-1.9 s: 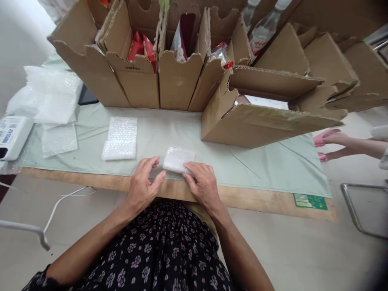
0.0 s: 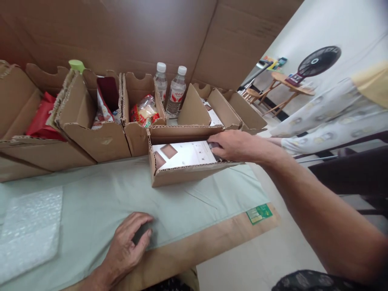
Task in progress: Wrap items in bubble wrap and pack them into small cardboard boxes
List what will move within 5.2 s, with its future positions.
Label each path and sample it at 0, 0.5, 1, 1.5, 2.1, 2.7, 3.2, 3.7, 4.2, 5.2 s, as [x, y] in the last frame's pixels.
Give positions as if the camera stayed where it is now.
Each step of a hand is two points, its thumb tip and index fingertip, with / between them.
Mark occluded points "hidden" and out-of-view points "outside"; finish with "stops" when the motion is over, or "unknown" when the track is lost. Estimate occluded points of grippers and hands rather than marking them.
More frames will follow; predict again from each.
small folded bubble wrap: [216, 149] [216, 150] [197, 185] [202, 155] [185, 132] [187, 131] [181, 110] hidden hidden hidden
cardboard box with white carton: [191, 158] [193, 159] [149, 200] [177, 179] [177, 165] [193, 165] [194, 137] [180, 115] stops
cardboard box with cracker packet: [143, 113] [143, 113] [143, 113] [143, 113] [143, 113] [143, 113] [143, 113] [143, 113] [146, 114] [184, 188]
left hand: [148, 227]/[155, 222] [166, 192]/[149, 157] [118, 263]/[88, 218] [157, 252]/[137, 211] [178, 259]/[176, 215] [205, 257]/[203, 214] [202, 202]/[202, 172] [182, 202]/[188, 183] [111, 241]/[121, 225] [144, 209]/[137, 179]
right hand: [216, 147]/[213, 149] [217, 171]/[215, 160] [191, 224]/[193, 199] [204, 178]/[208, 156] [203, 159]/[200, 139] [213, 164]/[198, 142] [219, 154]/[206, 150] [201, 158]/[197, 154] [146, 133]/[145, 129] [199, 217]/[204, 197]

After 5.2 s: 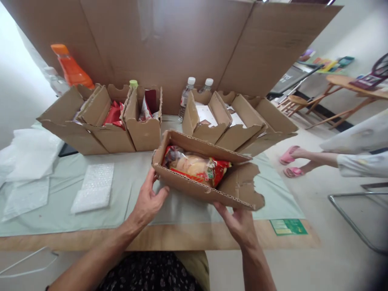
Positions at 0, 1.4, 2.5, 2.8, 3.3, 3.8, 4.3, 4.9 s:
bubble wrap strip: [94, 188] [147, 208] [149, 215] [143, 202] [137, 193] [138, 196] [137, 203] [142, 205]
cardboard box with cracker packet: [203, 174] [184, 145] stops
left hand: [171, 182]/[167, 161] [130, 231]/[140, 231] [133, 178]/[140, 167] [141, 219]/[146, 195] [126, 218]/[132, 201] [126, 219]/[130, 202] [128, 218]/[132, 208] [130, 211]/[134, 200]
right hand: [215, 202]/[222, 189] [155, 201]/[161, 189] [156, 245]/[147, 231] [151, 238]/[145, 223] [152, 217]/[155, 196] [149, 223]/[144, 213] [149, 215]/[147, 207] [151, 214]/[148, 204]

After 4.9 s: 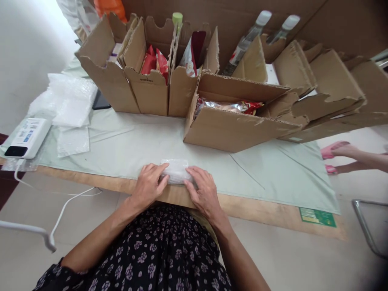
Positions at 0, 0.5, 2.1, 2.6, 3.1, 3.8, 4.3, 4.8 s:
bubble wrap strip: [176, 171] [166, 175] [264, 124] [233, 139] [237, 152] [240, 129] [232, 112] [245, 93]
cardboard box with cracker packet: [238, 115] [238, 115] [238, 115] [195, 124] [208, 140] [216, 135] [221, 126] [249, 102]
left hand: [165, 175]/[169, 166] [166, 178]/[157, 160] [209, 137]/[192, 102] [176, 161]/[159, 132] [178, 178]/[164, 148] [193, 205]/[187, 171] [208, 215]/[212, 177] [222, 190]/[237, 157]
right hand: [186, 181]/[182, 172] [179, 183]/[173, 177] unknown

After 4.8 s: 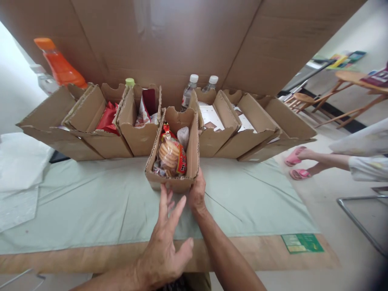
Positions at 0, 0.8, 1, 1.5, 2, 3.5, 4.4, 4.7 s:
bubble wrap strip: [182, 136] [179, 110] stops
cardboard box with cracker packet: [174, 152] [177, 105] stops
cardboard box with maroon and white pouch: [141, 121] [141, 121] [141, 121] [133, 123] [175, 213] [186, 159] stops
wide bubble wrap sheet: [18, 163] [18, 163] [18, 163] [18, 163] [18, 163] [18, 163] [121, 217] [115, 225]
left hand: [185, 239]/[186, 200] [179, 206]/[184, 189] [164, 245]/[178, 230] [138, 242]/[145, 225] [121, 225]/[112, 194] [47, 186]/[38, 179] [97, 261]/[110, 263] [84, 259]/[97, 264]

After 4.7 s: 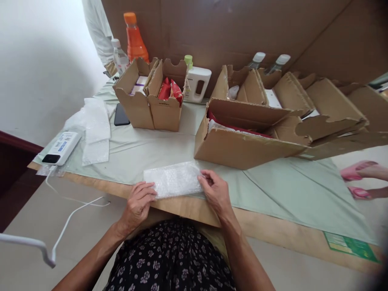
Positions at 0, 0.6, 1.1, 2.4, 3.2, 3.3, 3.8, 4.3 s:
wide bubble wrap sheet: [173, 179] [199, 187] [211, 182] [196, 196] [197, 197] [198, 196] [204, 193] [201, 191]
left hand: [151, 196]/[159, 202] [169, 182]/[171, 172] [173, 177]/[175, 179] [179, 195]/[187, 194] [148, 204]/[171, 195] [153, 207]/[174, 195] [177, 187]/[176, 190] [176, 182]/[173, 181]
right hand: [201, 177]/[200, 173] [228, 198]/[227, 192] [243, 198]/[243, 192] [206, 195]/[202, 183] [229, 227]/[215, 217] [234, 226]/[221, 216] [234, 199]/[231, 196] [226, 190]/[226, 187]

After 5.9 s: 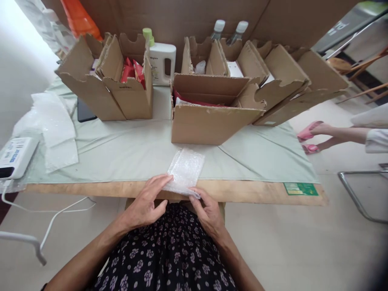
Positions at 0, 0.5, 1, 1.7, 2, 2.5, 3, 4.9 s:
wide bubble wrap sheet: [185, 173] [181, 174] [180, 173] [178, 166] [171, 176] [182, 182] [269, 70] [210, 91]
left hand: [161, 198]/[172, 178] [170, 184]/[168, 164] [169, 191]/[178, 181] [166, 171]/[163, 168] [178, 177]/[179, 172] [185, 188]/[185, 168] [180, 140]/[190, 119] [184, 121]/[166, 85]
right hand: [191, 196]/[185, 191] [195, 203]/[190, 195] [189, 188]/[181, 182] [188, 173]/[183, 165] [184, 187]/[181, 176] [197, 180]/[192, 174] [270, 75]/[276, 62] [284, 96]/[278, 92]

